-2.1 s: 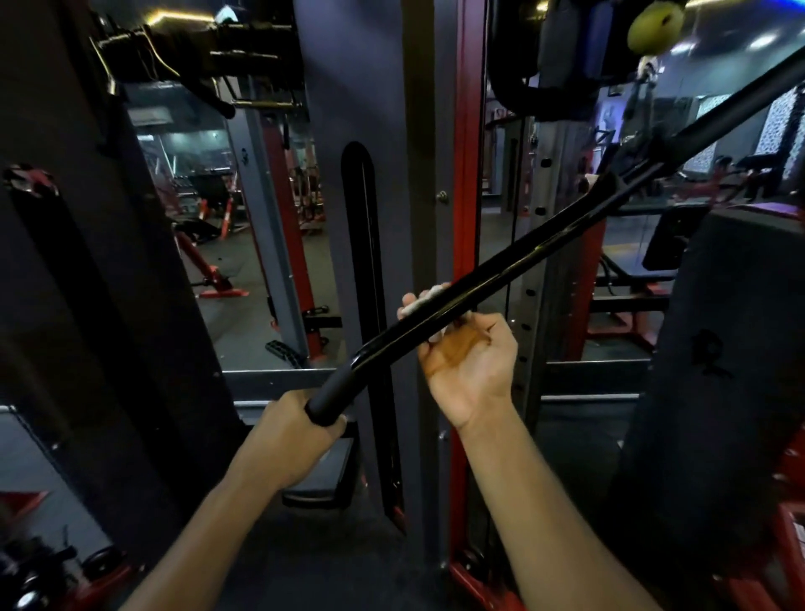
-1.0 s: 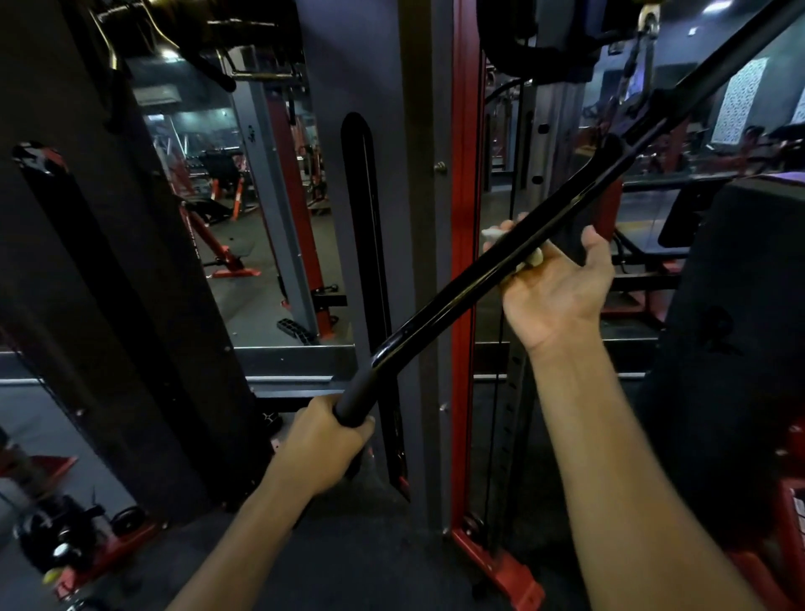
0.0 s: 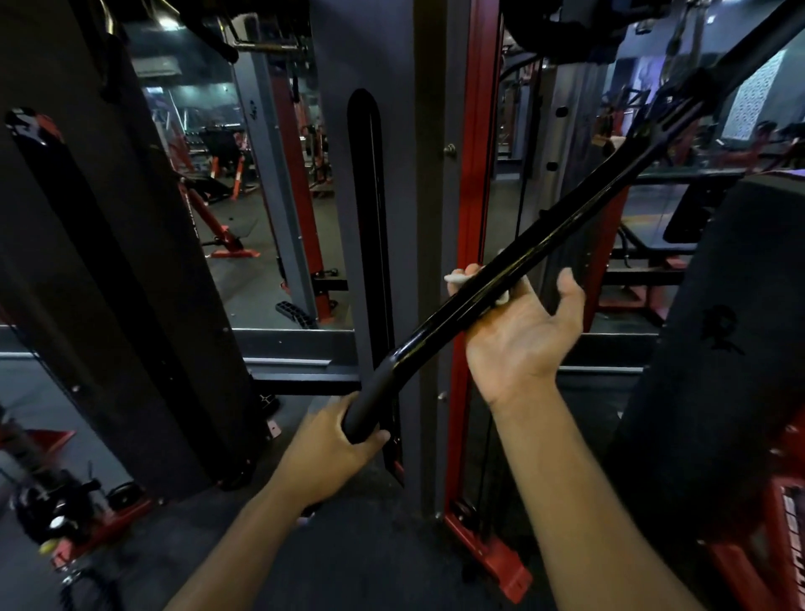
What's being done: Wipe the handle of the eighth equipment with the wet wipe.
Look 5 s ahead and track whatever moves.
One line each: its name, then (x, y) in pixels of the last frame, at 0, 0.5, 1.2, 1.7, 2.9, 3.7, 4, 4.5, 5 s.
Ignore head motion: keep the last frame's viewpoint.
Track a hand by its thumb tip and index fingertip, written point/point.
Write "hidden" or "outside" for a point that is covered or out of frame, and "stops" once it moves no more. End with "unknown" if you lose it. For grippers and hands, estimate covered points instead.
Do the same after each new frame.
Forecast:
black lat pulldown bar: (581, 205) (567, 218) (571, 217) (571, 209) (478, 220) (417, 222) (402, 224) (405, 236) (410, 240)
white wet wipe: (468, 282) (448, 303) (452, 308) (419, 335) (372, 328) (319, 338) (297, 360) (277, 400) (291, 396)
left hand: (389, 435)/(376, 423) (382, 437)/(369, 438) (389, 440)/(383, 435) (384, 440)/(375, 437) (281, 493)/(281, 469) (236, 509)/(246, 479) (240, 512)/(231, 494) (246, 516)/(243, 493) (249, 520)/(248, 494)
right hand: (550, 270)/(490, 265) (527, 281)/(468, 269) (477, 310)/(455, 292) (448, 338)/(430, 327) (382, 360)/(360, 327) (322, 373)/(311, 343) (294, 386)/(293, 362) (289, 419)/(277, 398) (299, 399)/(298, 381)

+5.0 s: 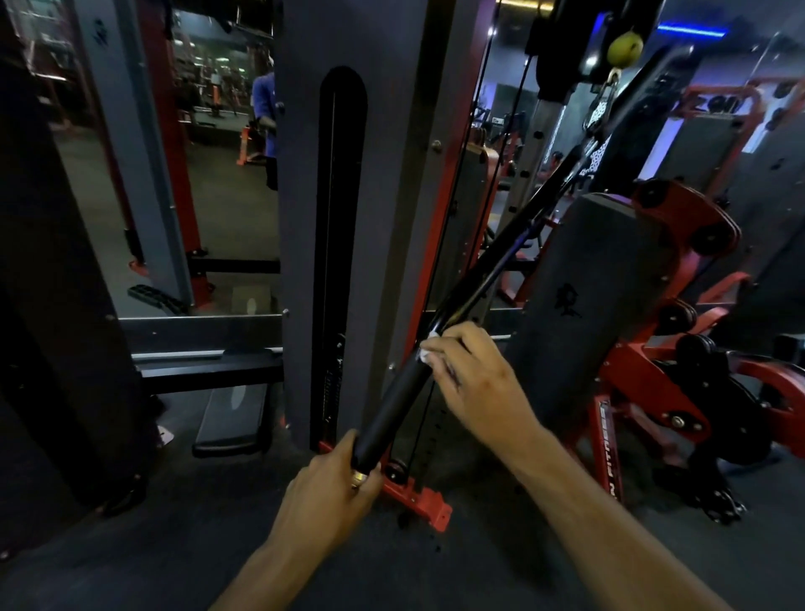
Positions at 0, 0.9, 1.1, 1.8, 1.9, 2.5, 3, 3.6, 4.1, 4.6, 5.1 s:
black lat pulldown bar: (522, 224) (531, 226) (519, 239) (502, 261) (505, 262) (514, 249) (512, 245) (512, 252) (511, 265) (524, 253) (522, 247)
white wet wipe: (429, 349) (507, 266) (483, 304) (436, 373) (433, 379) (458, 350) (448, 383) (462, 357) (459, 362) (457, 343) (433, 361)
left hand: (380, 463)/(368, 444) (395, 479)/(379, 457) (393, 475)/(379, 450) (390, 474)/(379, 453) (389, 472)/(378, 454) (392, 488)/(374, 500) (388, 494)/(372, 502) (391, 494)/(377, 501) (412, 505)/(388, 503) (407, 502)/(394, 508) (396, 495)/(373, 507)
right hand: (439, 350)/(434, 336) (508, 262)/(507, 258) (484, 299)/(484, 299) (439, 374)/(439, 373) (438, 375)/(439, 373) (462, 351)/(462, 344) (455, 373)/(455, 369) (461, 348)/(462, 339) (455, 359)/(455, 346) (466, 356)/(458, 343) (445, 377)/(425, 359)

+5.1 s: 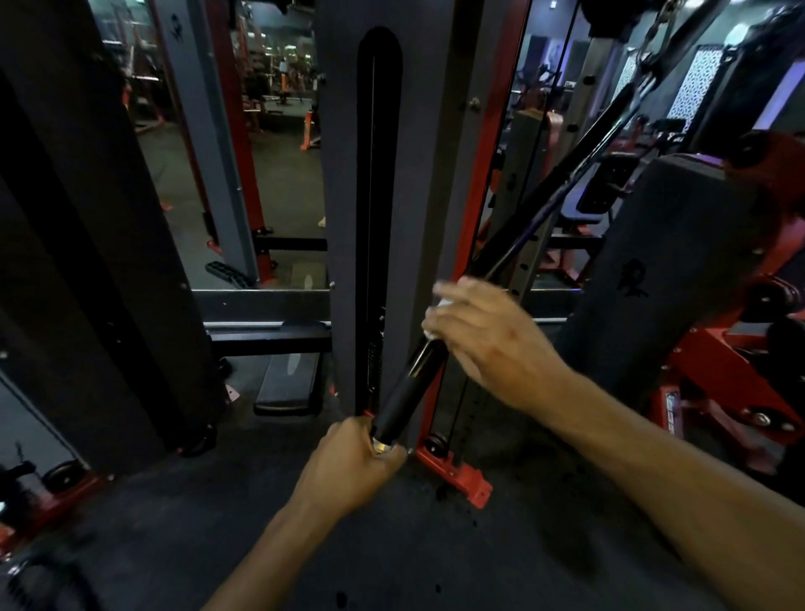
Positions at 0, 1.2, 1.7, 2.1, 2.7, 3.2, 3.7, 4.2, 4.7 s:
black lat pulldown bar: (543, 199) (547, 227) (559, 219) (573, 208) (579, 213) (572, 220) (562, 218) (559, 218) (575, 178)
white wet wipe: (436, 317) (460, 380) (476, 381) (477, 377) (517, 427) (497, 497) (460, 461) (466, 424) (490, 417)
left hand: (398, 449)/(375, 457) (433, 484)/(421, 479) (441, 298)/(502, 248) (526, 323)/(549, 294) (555, 348)/(566, 313) (554, 353)/(568, 320) (524, 344)/(566, 317) (531, 332)/(575, 318) (548, 296)/(575, 288)
right hand: (448, 334)/(429, 316) (459, 382)/(458, 371) (468, 381)/(469, 371) (478, 376)/(480, 363) (517, 426)/(513, 417) (501, 495)/(492, 484) (452, 495)/(447, 465) (454, 467)/(449, 452) (481, 469)/(468, 439)

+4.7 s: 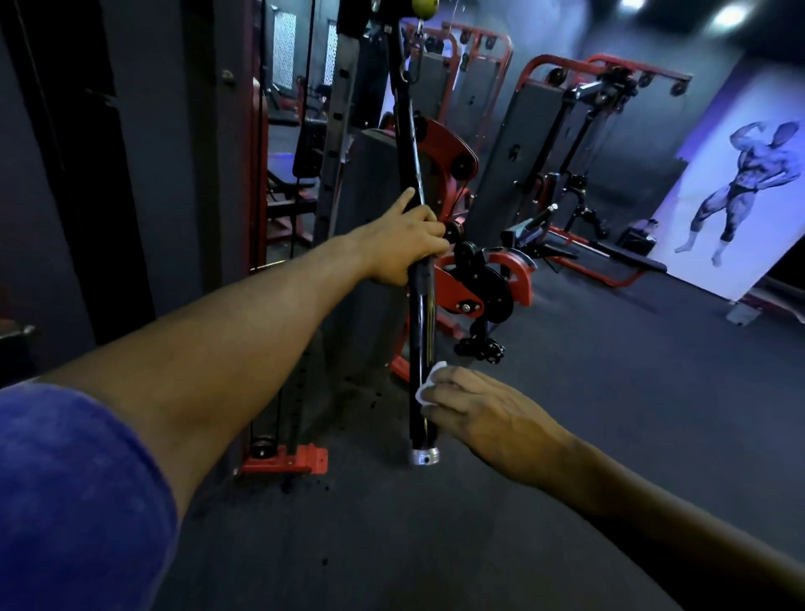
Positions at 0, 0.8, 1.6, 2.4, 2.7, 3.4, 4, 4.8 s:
black lat pulldown bar: (411, 180) (414, 179) (425, 189) (439, 195) (443, 194) (449, 201) (450, 200) (442, 200)
white wet wipe: (430, 384) (413, 322) (450, 333) (467, 361) (472, 338) (477, 453) (492, 452) (477, 475)
left hand: (415, 276)/(431, 265) (425, 278)/(442, 264) (431, 286)/(439, 267) (454, 284)/(448, 267) (464, 283)/(454, 265) (460, 273)/(464, 268) (461, 271)/(469, 268) (455, 270)/(460, 266)
right hand: (444, 424)/(421, 409) (422, 347)/(413, 343) (452, 318)/(429, 312) (460, 335)/(425, 349) (466, 316)/(431, 330) (500, 416)/(467, 426) (456, 437)/(463, 438) (483, 450)/(464, 444)

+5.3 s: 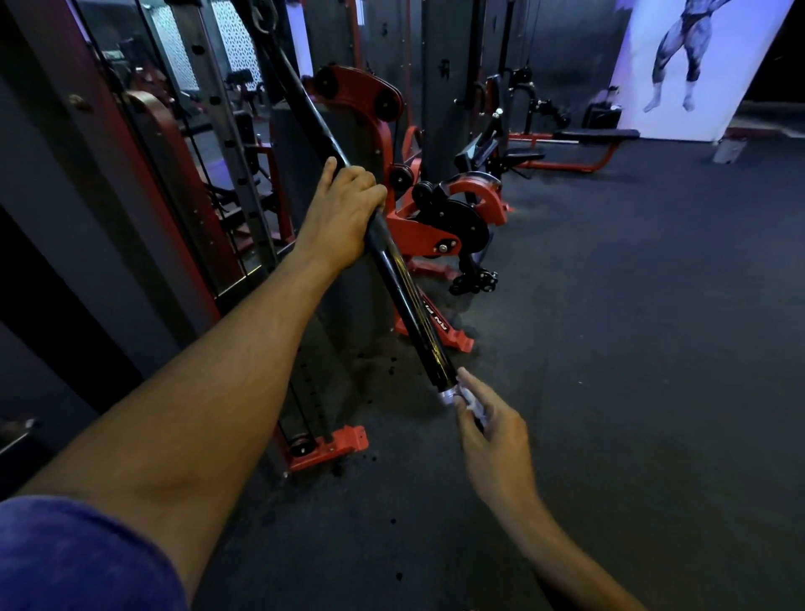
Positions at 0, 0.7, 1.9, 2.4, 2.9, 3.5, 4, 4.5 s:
black lat pulldown bar: (330, 151) (330, 151) (246, 144) (247, 63) (281, 52) (328, 37) (331, 50) (322, 54)
white wet wipe: (470, 402) (516, 377) (331, 239) (308, 186) (365, 106) (382, 54) (352, 44) (350, 35)
left hand: (376, 224)/(379, 214) (370, 225)/(379, 213) (264, 241)/(279, 235) (235, 239)/(189, 179) (283, 139)/(225, 66) (318, 73)/outside (314, 55)/outside (324, 53)/(293, 1)
right hand: (454, 401)/(457, 370) (499, 374)/(500, 361) (312, 243)/(302, 233) (285, 191)/(285, 179) (373, 119)/(361, 88) (385, 72)/(373, 40) (348, 46)/(343, 43) (348, 38)/(343, 36)

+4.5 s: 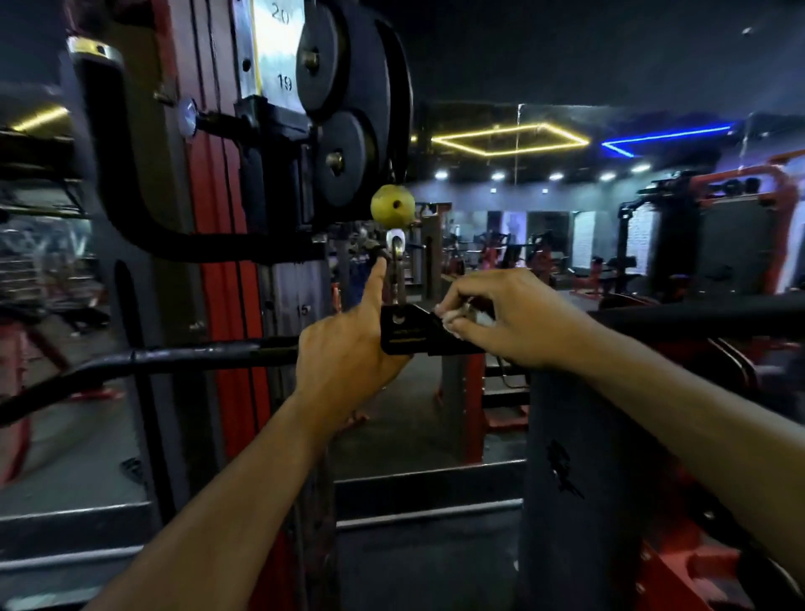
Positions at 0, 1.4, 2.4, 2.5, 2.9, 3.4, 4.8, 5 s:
black lat pulldown bar: (409, 334) (424, 325) (416, 324) (399, 329) (400, 324) (401, 327) (351, 339) (352, 345)
white wet wipe: (458, 317) (494, 324) (478, 284) (436, 305) (517, 211) (455, 295) (464, 304) (464, 313)
left hand: (415, 332)/(375, 262) (418, 360)/(390, 347) (419, 360)/(383, 357) (415, 359)/(384, 358) (394, 350)/(370, 348) (402, 353)/(378, 351) (314, 358)/(263, 309) (310, 354)/(262, 305)
right hand: (448, 322)/(441, 317) (491, 317)/(488, 300) (472, 303)/(462, 292) (457, 317)/(426, 315) (500, 254)/(492, 234) (460, 295)/(447, 281) (459, 303)/(447, 302) (463, 314)/(446, 314)

